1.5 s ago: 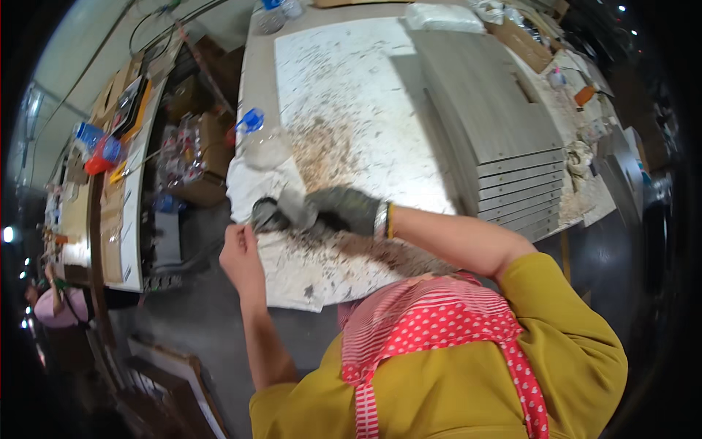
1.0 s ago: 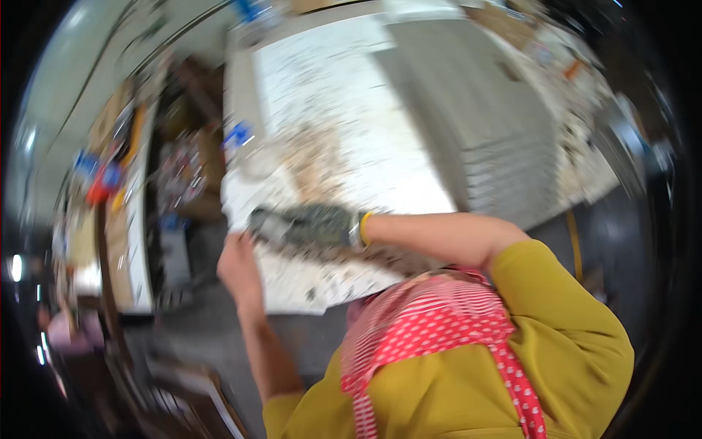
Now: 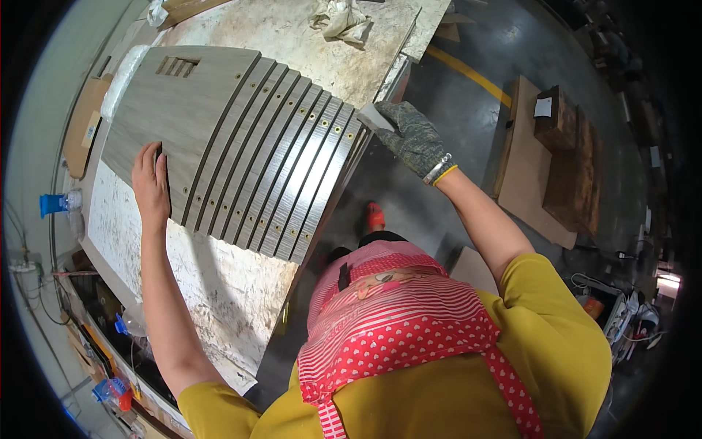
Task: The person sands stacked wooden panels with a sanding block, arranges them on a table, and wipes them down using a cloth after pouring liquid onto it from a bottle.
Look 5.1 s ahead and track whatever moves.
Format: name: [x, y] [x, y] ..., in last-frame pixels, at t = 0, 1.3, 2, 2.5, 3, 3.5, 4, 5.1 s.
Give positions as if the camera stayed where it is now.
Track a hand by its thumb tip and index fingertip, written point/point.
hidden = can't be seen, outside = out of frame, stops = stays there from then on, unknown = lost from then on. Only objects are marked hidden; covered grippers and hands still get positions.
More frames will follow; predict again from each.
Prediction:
small grey sanding block: [375, 119] [299, 258] [288, 266] [313, 144] [337, 102] [334, 100] [331, 98] [284, 106]
right hand: [383, 131]/[383, 105] [308, 268]/[292, 259] [293, 271]/[278, 251] [319, 159]/[311, 141] [337, 118]/[340, 87] [264, 254]/[269, 242] [331, 109]/[340, 84] [290, 118]/[290, 93]

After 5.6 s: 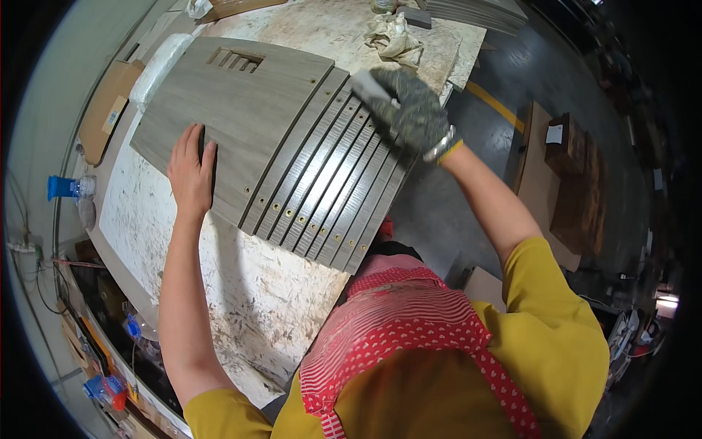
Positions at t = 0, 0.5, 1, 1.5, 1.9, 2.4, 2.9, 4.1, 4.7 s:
small grey sanding block: [370, 88] [272, 282] [326, 113] [349, 60] [245, 218] [234, 287] hidden hidden hidden
stained white cloth: [393, 40] [393, 40] [393, 40] [393, 40] [393, 40] [393, 40] [393, 40] [284, 70] [338, 40]
left hand: [210, 143]/[198, 126] [213, 143]/[200, 125] [210, 148]/[198, 130] [213, 143]/[201, 125] [210, 146]/[198, 128] [206, 157]/[201, 141] [209, 172]/[204, 153] [203, 156]/[191, 135] [208, 149]/[196, 129]
right hand: [373, 104]/[375, 76] [289, 286]/[275, 265] [333, 132]/[329, 107] [354, 68]/[359, 45] [272, 234]/[256, 214] [264, 286]/[251, 250] [228, 361]/[221, 358] [316, 89]/[308, 67] [324, 84]/[318, 70]

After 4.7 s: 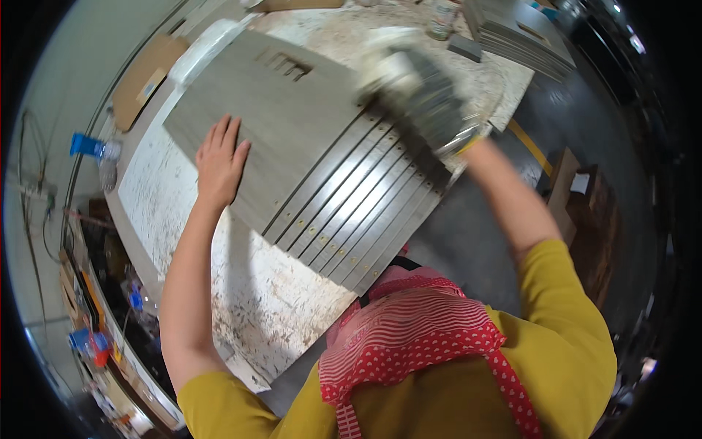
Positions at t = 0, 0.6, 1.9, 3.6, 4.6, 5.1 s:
stained white cloth: [389, 66] [262, 211] [400, 134] [374, 168] [351, 201] [332, 222]
right hand: [369, 109]/[364, 92] [284, 232]/[278, 203] [365, 173]/[361, 155] [373, 180]/[371, 168] [326, 271]/[314, 248] [357, 228]/[338, 215]

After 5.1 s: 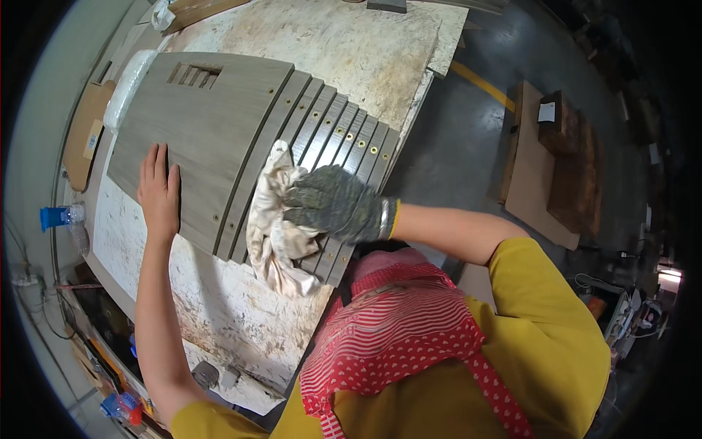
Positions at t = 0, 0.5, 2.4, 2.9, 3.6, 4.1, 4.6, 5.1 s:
stained white cloth: [279, 219] [345, 89] [337, 211] [335, 197] [317, 282] [355, 212] [350, 216] [329, 228]
right hand: [309, 218]/[284, 211] [364, 117]/[353, 64] [337, 242]/[325, 227] [344, 220]/[338, 195] [332, 301]/[322, 290] [338, 212]/[330, 201] [376, 223]/[360, 207] [341, 258]/[326, 245]

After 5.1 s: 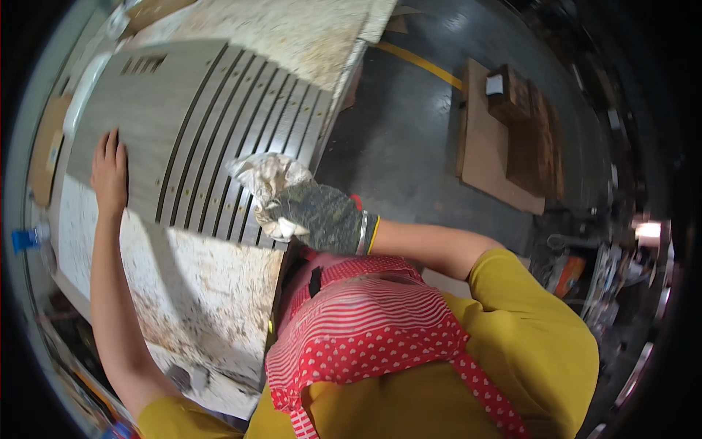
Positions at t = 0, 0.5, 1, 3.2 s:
stained white cloth: [270, 189] hidden hidden [342, 55]
right hand: [285, 219]/[269, 207] [271, 196]/[269, 183] [297, 190]/[302, 181] [338, 86]/[331, 82]

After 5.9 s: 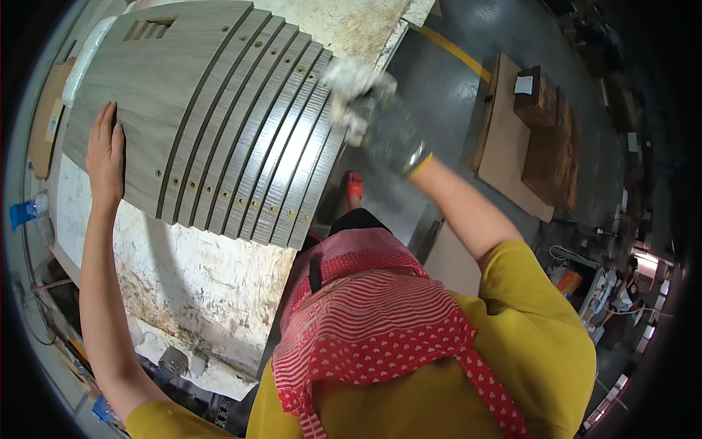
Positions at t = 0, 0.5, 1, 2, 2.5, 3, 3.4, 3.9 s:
stained white cloth: [351, 93] [388, 50] [388, 9] [360, 6] [356, 4] outside [379, 7] [377, 15]
left hand: [116, 125]/[111, 103] [119, 126]/[114, 105] [241, 30]/[235, 23] outside outside outside outside outside
right hand: [352, 116]/[344, 98] [378, 72]/[374, 69] [412, 5]/outside outside outside [389, 9]/outside [393, 14]/outside [381, 11]/[362, 8]

